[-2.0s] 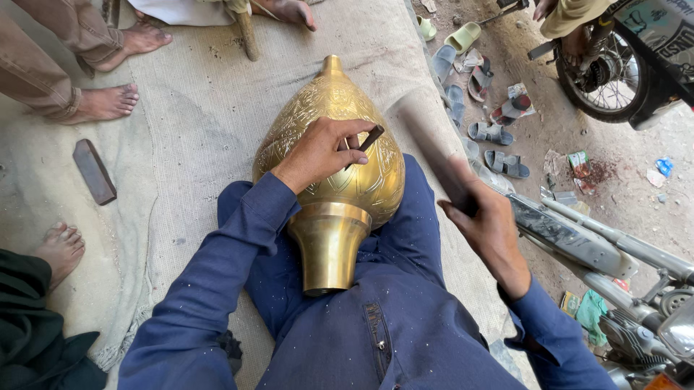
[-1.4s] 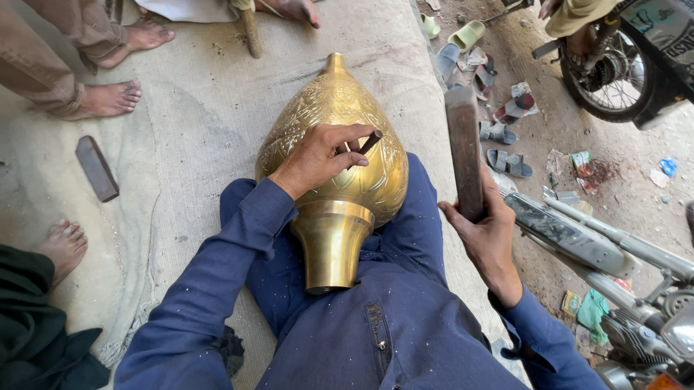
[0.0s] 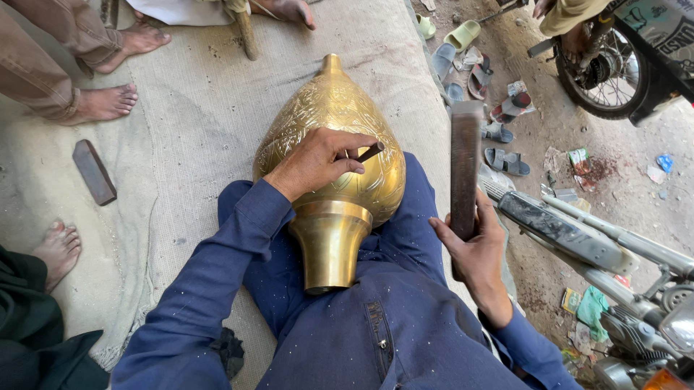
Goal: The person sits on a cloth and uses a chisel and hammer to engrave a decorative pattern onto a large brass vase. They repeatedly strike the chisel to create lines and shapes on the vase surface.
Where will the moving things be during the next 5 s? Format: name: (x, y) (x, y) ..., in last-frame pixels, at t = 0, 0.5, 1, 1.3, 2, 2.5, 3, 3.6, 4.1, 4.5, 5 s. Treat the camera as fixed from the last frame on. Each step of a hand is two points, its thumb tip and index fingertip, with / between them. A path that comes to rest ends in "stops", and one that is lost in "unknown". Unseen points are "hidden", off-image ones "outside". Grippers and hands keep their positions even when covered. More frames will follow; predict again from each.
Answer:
small dark metal chisel: (364, 156) (344, 122) (353, 121) (353, 119) (356, 123) (358, 124) (361, 127) (363, 130) (365, 133) (365, 135) (366, 139)
dark wooden hammering bar: (463, 190) (436, 196) (429, 158) (441, 109) (446, 118) (461, 113) (462, 117) (448, 151) (451, 152) (448, 161) (445, 164)
left hand: (362, 171)/(376, 139) (351, 134)/(348, 100) (359, 133)/(356, 99) (360, 132)/(359, 95) (361, 135)/(364, 104) (362, 139)/(365, 103) (364, 142)/(368, 107) (366, 146)/(370, 109) (367, 148)/(372, 113) (366, 151)/(374, 116) (366, 155)/(374, 122)
right hand: (436, 220)/(470, 180) (429, 226)/(446, 185) (422, 188)/(431, 139) (444, 143)/(442, 90) (445, 155)/(447, 100) (447, 152)/(463, 87) (449, 155)/(469, 93) (445, 187)/(447, 131) (443, 187)/(456, 131) (439, 193)/(449, 142) (442, 192)/(451, 145)

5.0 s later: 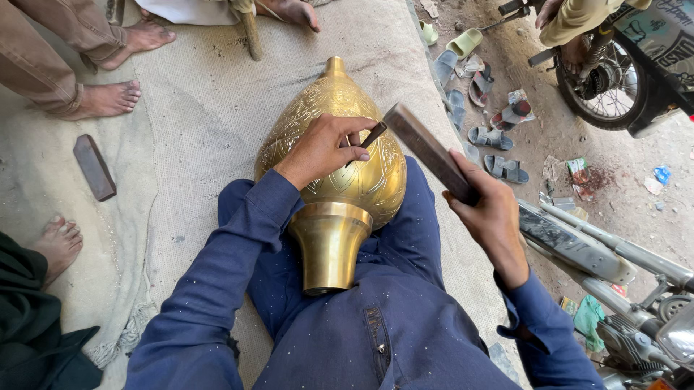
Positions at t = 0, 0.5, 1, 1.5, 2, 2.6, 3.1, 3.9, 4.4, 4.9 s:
small dark metal chisel: (367, 142) (367, 144) (364, 144) (335, 119) (335, 117) (338, 120) (338, 123) (338, 126) (334, 127) (334, 132)
dark wooden hammering bar: (445, 169) (447, 174) (439, 179) (418, 154) (404, 58) (410, 88) (405, 82) (393, 71) (388, 72) (383, 87)
left hand: (366, 158)/(375, 125) (365, 161)/(376, 127) (362, 161)/(373, 128) (344, 129)/(334, 96) (344, 125)/(333, 96) (348, 130)/(339, 101) (348, 130)/(335, 101) (349, 134)/(332, 104) (347, 136)/(333, 106) (348, 140)/(330, 112)
right hand: (440, 197)/(451, 151) (433, 204)/(453, 157) (440, 213)/(452, 166) (423, 183)/(423, 136) (411, 89)/(398, 25) (405, 113)/(378, 65) (399, 110)/(379, 56) (391, 104)/(381, 35) (392, 104)/(383, 40) (391, 120)/(376, 52)

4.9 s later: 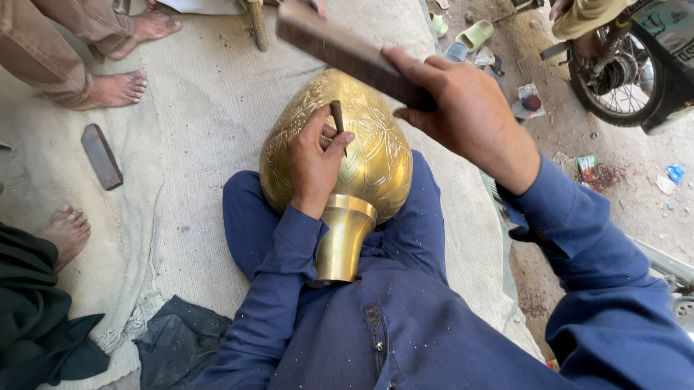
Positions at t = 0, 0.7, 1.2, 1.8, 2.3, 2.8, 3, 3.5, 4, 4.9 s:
small dark metal chisel: (339, 126) (343, 131) (342, 132) (321, 125) (351, 134) (353, 135) (355, 136) (352, 139) (349, 132) (352, 140)
dark wooden hammering bar: (390, 80) (393, 82) (403, 82) (417, 194) (424, 182) (437, 156) (437, 163) (442, 162) (447, 154) (449, 162)
left hand: (354, 135)/(336, 106) (355, 140)/(338, 108) (354, 143)/(340, 114) (328, 138)/(322, 104) (351, 149)/(361, 115) (352, 151)/(364, 116) (353, 154)/(366, 119) (351, 155)/(366, 123) (350, 148)/(358, 114) (351, 155)/(365, 122)
right hand: (397, 115)/(383, 44) (397, 116)/(385, 48) (406, 125)/(407, 49) (400, 222)/(428, 177) (413, 211)/(431, 163) (422, 185)/(438, 135) (425, 190)/(438, 140) (422, 190)/(446, 139) (428, 178)/(454, 129) (429, 189)/(452, 144)

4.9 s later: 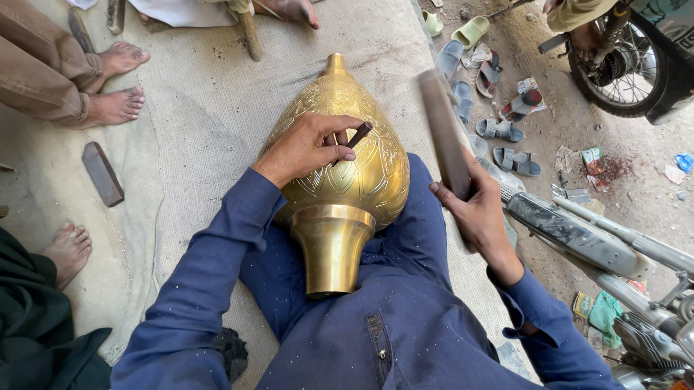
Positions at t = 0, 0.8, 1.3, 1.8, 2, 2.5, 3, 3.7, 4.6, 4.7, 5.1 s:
dark wooden hammering bar: (451, 160) (437, 178) (439, 160) (444, 164) (440, 171) (439, 171) (457, 145) (454, 163) (431, 171) (447, 156) (446, 163)
right hand: (432, 188)/(453, 142) (434, 202)/(437, 157) (433, 188)/(438, 136) (432, 195)/(449, 145) (437, 197)/(445, 151) (437, 200)/(447, 152) (437, 176)/(461, 122) (433, 195)/(456, 143) (423, 198)/(437, 146) (428, 185)/(459, 133) (432, 194)/(444, 136)

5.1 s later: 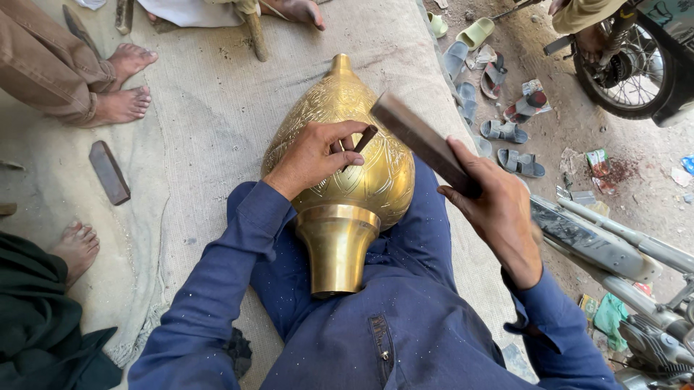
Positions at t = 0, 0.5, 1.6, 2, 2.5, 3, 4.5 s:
dark wooden hammering bar: (449, 165) (441, 171) (438, 180) (455, 161) (458, 155) (462, 166) (442, 170)
right hand: (435, 195)/(448, 137) (429, 202)/(453, 148) (424, 214)/(444, 157) (432, 189)/(464, 132) (439, 186)/(469, 126) (435, 198)/(476, 139) (437, 208)/(447, 151)

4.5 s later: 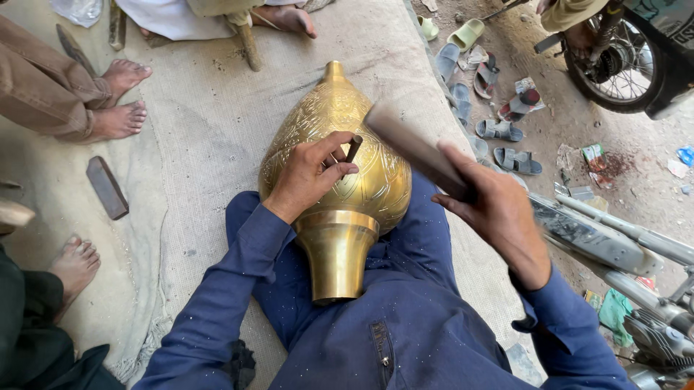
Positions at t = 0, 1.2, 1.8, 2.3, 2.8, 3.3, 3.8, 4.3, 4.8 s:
small dark metal chisel: (351, 154) (357, 163) (350, 156) (357, 157) (358, 153) (356, 150) (355, 148) (347, 141) (353, 138)
dark wooden hammering bar: (440, 171) (439, 191) (436, 194) (462, 160) (443, 176) (435, 175) (432, 177) (431, 175) (437, 154)
left hand: (355, 169)/(355, 138) (359, 178)/(364, 145) (356, 171)/(353, 142) (358, 172)/(361, 141) (358, 169)/(363, 136) (358, 164)/(362, 131) (356, 165)/(363, 130) (355, 155)/(350, 126) (358, 153)/(355, 122)
right hand: (437, 209)/(444, 152) (429, 221)/(443, 169) (430, 222)/(440, 169) (432, 201)/(464, 134) (428, 211)/(447, 155) (429, 211)/(439, 156) (422, 208)/(438, 154) (425, 203)/(432, 152) (425, 195)/(436, 132)

